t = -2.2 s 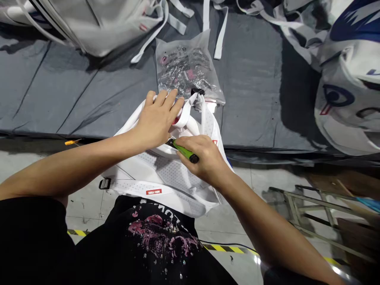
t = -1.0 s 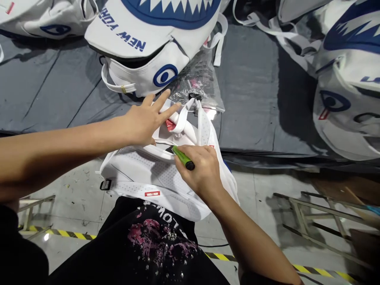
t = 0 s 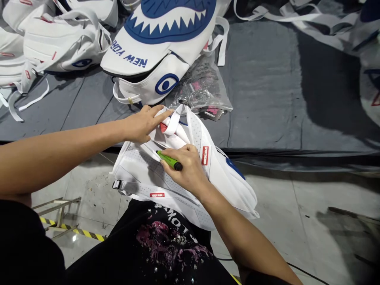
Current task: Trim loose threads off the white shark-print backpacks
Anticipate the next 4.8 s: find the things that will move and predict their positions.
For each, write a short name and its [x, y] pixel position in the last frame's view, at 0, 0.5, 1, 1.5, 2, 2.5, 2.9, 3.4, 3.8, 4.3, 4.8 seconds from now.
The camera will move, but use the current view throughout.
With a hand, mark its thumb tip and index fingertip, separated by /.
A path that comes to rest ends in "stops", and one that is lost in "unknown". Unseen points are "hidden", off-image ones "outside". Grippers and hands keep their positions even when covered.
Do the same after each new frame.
green and black thread trimmer pen: [169, 161] [167, 157] [160, 152] [157, 152] [157, 151] [155, 150] [160, 151] [156, 150] [240, 122] [236, 113] [225, 127]
black and pink tag: hidden hidden hidden hidden hidden hidden hidden hidden [214, 103] [210, 109] [205, 109]
left hand: [149, 138]/[172, 109] [146, 140]/[168, 107] [148, 139]/[169, 107] [149, 140]/[170, 109] [149, 138]/[170, 108] [148, 138]/[169, 109] [145, 135]/[169, 109] [144, 133]/[165, 110] [144, 133]/[165, 110] [144, 133]/[165, 111] [160, 129]/[164, 102]
right hand: [162, 159]/[159, 156] [157, 157]/[159, 152] [154, 150]/[150, 146] [152, 149]/[149, 144] [153, 150]/[149, 144] [152, 150]/[148, 145] [153, 150]/[149, 144] [150, 149]/[149, 146] [223, 117]/[211, 110] [212, 113]/[211, 112] [219, 113]/[206, 109]

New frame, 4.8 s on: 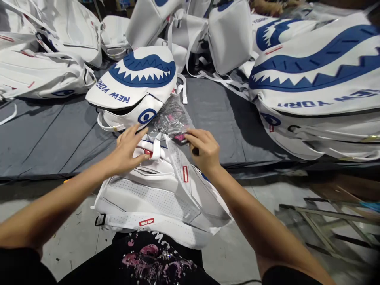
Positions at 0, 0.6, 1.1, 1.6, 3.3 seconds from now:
green and black thread trimmer pen: [195, 150] [171, 198] [161, 174] hidden [267, 34]
white shark-print backpack: [159, 194] [141, 208] [151, 197] [149, 194] hidden
black and pink tag: [180, 138] [146, 190] [153, 172] hidden hidden
left hand: [146, 155]/[148, 132] [153, 197]/[151, 199] [129, 180]/[120, 160] [128, 181]/[121, 164] unknown
right hand: [189, 141]/[180, 137] [152, 199]/[154, 205] [164, 175]/[154, 174] [146, 171]/[143, 168] [276, 33]/[264, 23]

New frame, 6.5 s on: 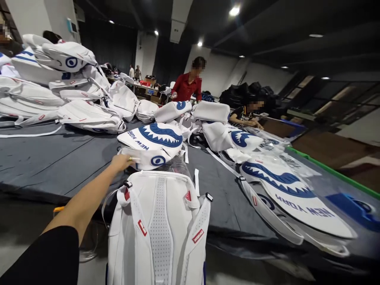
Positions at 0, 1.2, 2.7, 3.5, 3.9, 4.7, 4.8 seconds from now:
green and black thread trimmer pen: hidden outside [187, 212] [186, 216] [185, 210] [183, 209] [182, 209]
white shark-print backpack: [159, 230] [140, 227] [143, 204] [138, 195] [137, 191] [134, 203] [130, 205]
white shark-print backpack: [151, 145] [117, 171] stops
left hand: [133, 162]/[129, 160] [174, 210]/[171, 203] [167, 209]/[163, 205] [165, 213]/[162, 212] [166, 212]/[162, 212] [166, 209]/[161, 207] [164, 207]/[157, 201]

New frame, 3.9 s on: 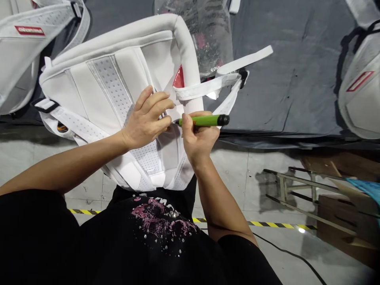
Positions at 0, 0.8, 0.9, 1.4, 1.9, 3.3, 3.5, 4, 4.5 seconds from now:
green and black thread trimmer pen: [203, 121] [200, 119] [198, 118] [219, 180] [192, 177] [184, 147] stops
white shark-print backpack: [128, 103] [126, 120] [121, 124] [169, 160] [174, 156] stops
left hand: [171, 126]/[167, 125] [170, 123]/[163, 121] [165, 121]/[155, 114] [180, 170]/[161, 157] [163, 120]/[181, 81] [188, 136]/[192, 96] [187, 139]/[192, 96] [181, 126]/[192, 98] [172, 125]/[191, 98]
right hand: [186, 116]/[186, 123] [187, 113]/[184, 123] [184, 115]/[183, 128] [184, 163]/[185, 148] [177, 165]/[175, 159] [177, 148]/[169, 142] [176, 147]/[171, 143] [174, 145]/[170, 141] [173, 144]/[169, 143]

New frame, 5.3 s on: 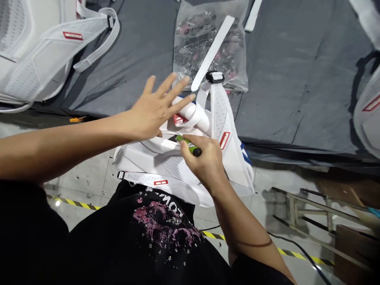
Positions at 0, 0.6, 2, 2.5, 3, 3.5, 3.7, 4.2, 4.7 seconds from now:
green and black thread trimmer pen: [189, 145] [173, 141] [171, 139] [170, 140] [167, 138] [314, 120] [235, 94] [239, 85] [242, 94]
white shark-print backpack: [181, 154] [182, 155] [179, 152] [179, 151] [178, 154] [174, 158] stops
left hand: [162, 134]/[193, 99] [160, 132]/[184, 94] [163, 123]/[187, 94] [156, 121]/[186, 93] [156, 120]/[183, 94] [152, 116]/[179, 95] [151, 115]/[177, 96] [152, 114]/[177, 96] [152, 117]/[179, 96]
right hand: [181, 141]/[176, 138] [167, 138]/[162, 133] [163, 138]/[161, 134] [163, 139]/[160, 136] [157, 139]/[155, 134] [283, 96]/[269, 88] [226, 94]/[228, 91] [221, 96]/[229, 92] [235, 93]/[233, 94]

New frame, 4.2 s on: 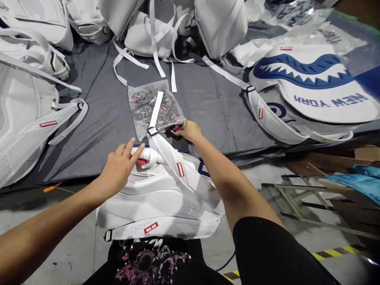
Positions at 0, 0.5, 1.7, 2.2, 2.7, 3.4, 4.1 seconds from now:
green and black thread trimmer pen: [183, 125] [186, 131] [183, 152] [197, 139] [171, 170] [144, 182] [129, 177]
white shark-print backpack: [159, 194] [158, 195] [159, 203] [159, 203] [159, 203] [153, 198] [152, 197]
black and pink tag: [176, 129] [178, 132] [169, 150] [149, 159] [146, 166] [139, 180] hidden
black and pink tag: hidden hidden hidden [182, 140] [167, 132] stops
left hand: [125, 165]/[141, 147] [126, 168]/[142, 146] [160, 165]/[163, 155] [147, 158]/[145, 160] [145, 168]/[146, 170] [122, 194]/[106, 176] [122, 192]/[103, 174]
right hand: [176, 134]/[180, 130] [182, 132]/[182, 132] [170, 149]/[170, 151] [186, 139]/[187, 139] [159, 165]/[155, 166] [145, 181]/[144, 184] [125, 181]/[122, 179]

